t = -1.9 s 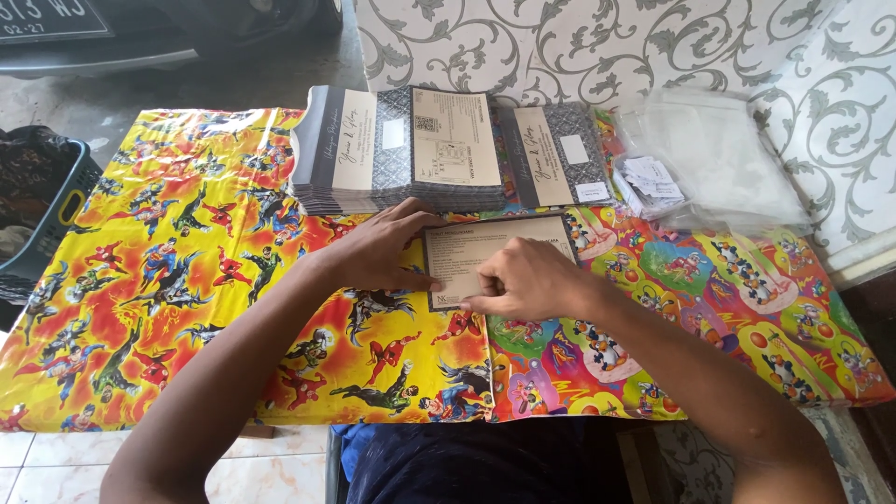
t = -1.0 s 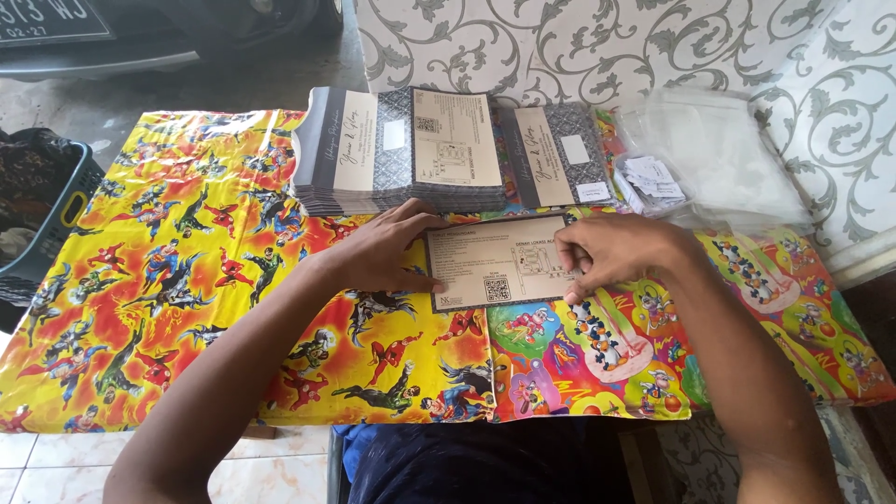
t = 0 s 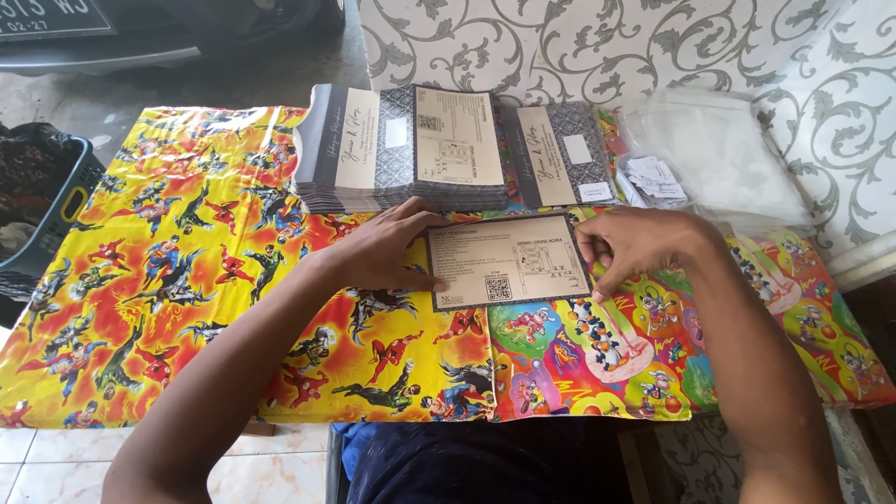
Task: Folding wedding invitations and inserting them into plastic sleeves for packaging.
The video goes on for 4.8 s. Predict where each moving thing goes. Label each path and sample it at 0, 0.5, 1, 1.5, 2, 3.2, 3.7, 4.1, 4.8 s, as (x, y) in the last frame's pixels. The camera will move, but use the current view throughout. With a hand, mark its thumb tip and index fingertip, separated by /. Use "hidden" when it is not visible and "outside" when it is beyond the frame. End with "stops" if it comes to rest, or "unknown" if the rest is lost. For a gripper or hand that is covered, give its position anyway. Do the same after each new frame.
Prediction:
right hand: (601, 301)/(596, 269) (583, 292)/(579, 288) (584, 286)/(582, 286) (589, 302)/(590, 290) (599, 299)/(600, 285) (591, 299)/(595, 278) (569, 295)/(580, 280) (557, 297)/(567, 287) (531, 299)/(544, 291)

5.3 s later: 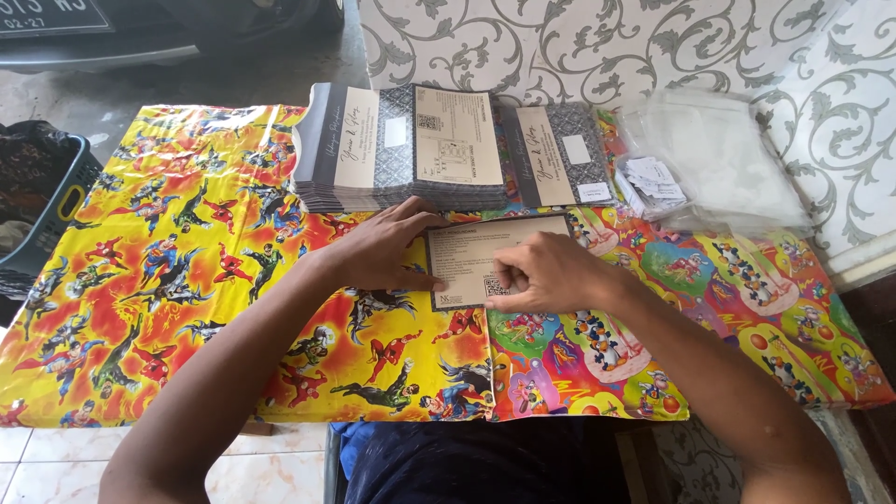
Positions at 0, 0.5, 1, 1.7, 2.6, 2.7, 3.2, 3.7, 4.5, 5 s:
beige and navy folded wedding invitation: (505, 260) (506, 261) (507, 260) (505, 261) (518, 267) (522, 270) (543, 290) (544, 291) (541, 262) (538, 261)
left hand: (440, 290)/(446, 224) (440, 290)/(444, 225) (442, 289)/(444, 223) (439, 288)/(445, 224) (464, 304)/(455, 245) (467, 302)/(457, 250) (469, 287)/(475, 281) (469, 287)/(475, 280) (472, 289)/(479, 283) (469, 293)/(472, 291)
right hand: (493, 300)/(515, 291) (447, 307)/(479, 293) (426, 307)/(464, 296) (540, 299)/(553, 272) (507, 217)/(535, 212) (508, 220)/(538, 219) (520, 260)/(559, 229) (523, 259)/(574, 230) (511, 234)/(531, 202) (475, 263)/(508, 263)

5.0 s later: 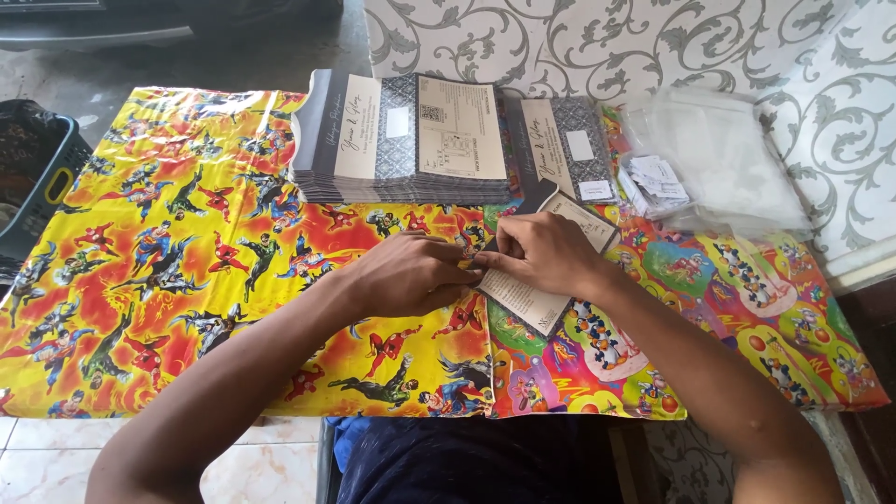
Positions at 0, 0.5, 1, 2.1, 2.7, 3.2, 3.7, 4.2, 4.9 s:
left hand: (472, 289)/(474, 286) (465, 295)/(458, 287) (465, 310)/(461, 290) (461, 302)/(464, 287) stops
right hand: (477, 259)/(510, 259) (473, 262)/(509, 258) (470, 261)/(509, 258) (458, 267)/(510, 261) (486, 225)/(534, 233) (508, 198)/(553, 214) (537, 177)/(568, 207) (549, 172)/(567, 202) (547, 175)/(564, 203)

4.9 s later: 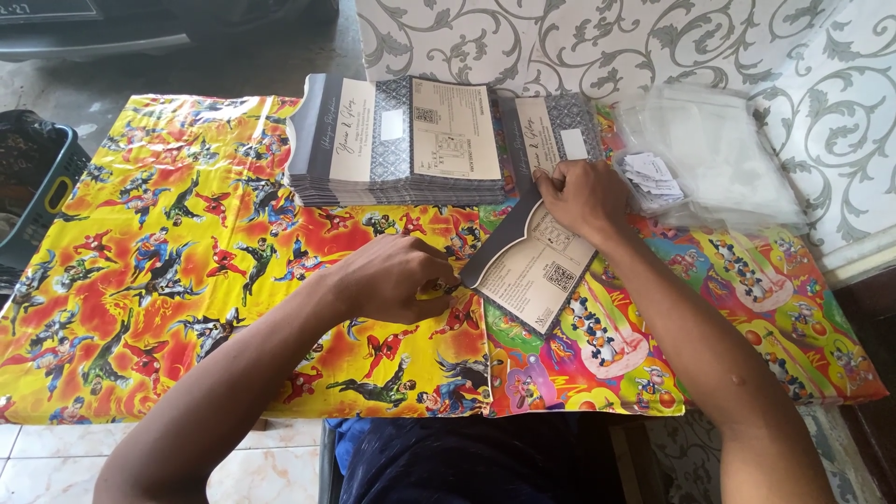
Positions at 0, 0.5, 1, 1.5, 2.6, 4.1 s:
right hand: (541, 174)/(558, 202) (543, 174)/(558, 202) (537, 172)/(558, 202) (510, 214)/(545, 231) (463, 260)/(509, 266) (541, 179)/(568, 207)

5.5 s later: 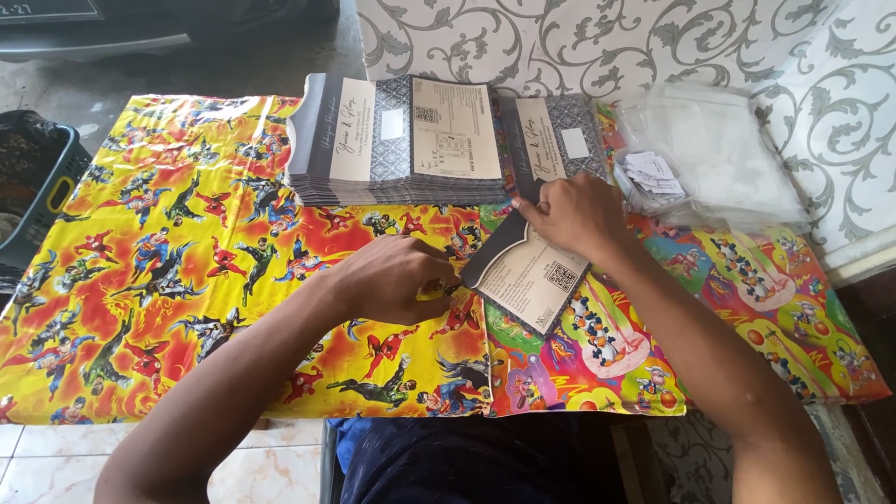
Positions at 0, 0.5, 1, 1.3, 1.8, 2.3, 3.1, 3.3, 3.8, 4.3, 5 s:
right hand: (521, 198)/(561, 223) (478, 236)/(530, 253) (475, 252)/(527, 264) (474, 252)/(526, 263) (464, 263)/(518, 269) (465, 263)/(518, 269) (456, 265)/(511, 268) (465, 247)/(518, 259) (508, 195)/(558, 218) (527, 172)/(568, 204) (529, 183)/(560, 208)

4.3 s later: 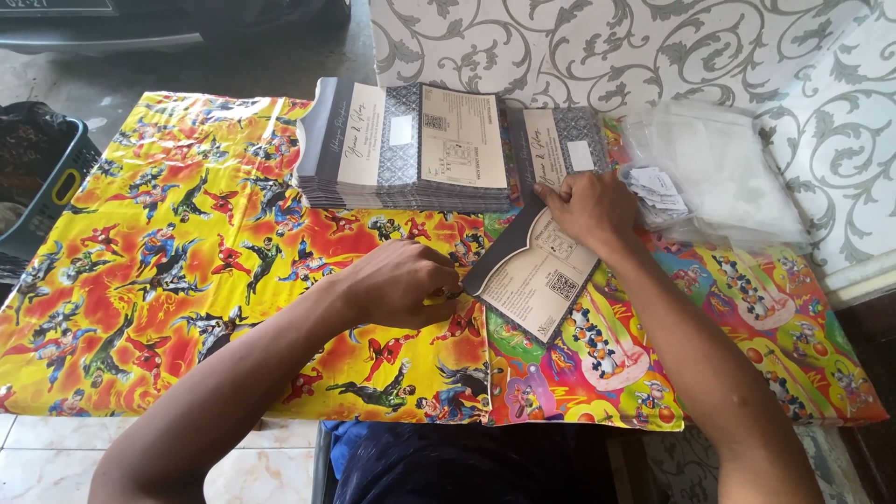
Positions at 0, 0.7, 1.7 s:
right hand: (533, 183)/(573, 216) (534, 193)/(565, 220) (459, 277)/(500, 284)

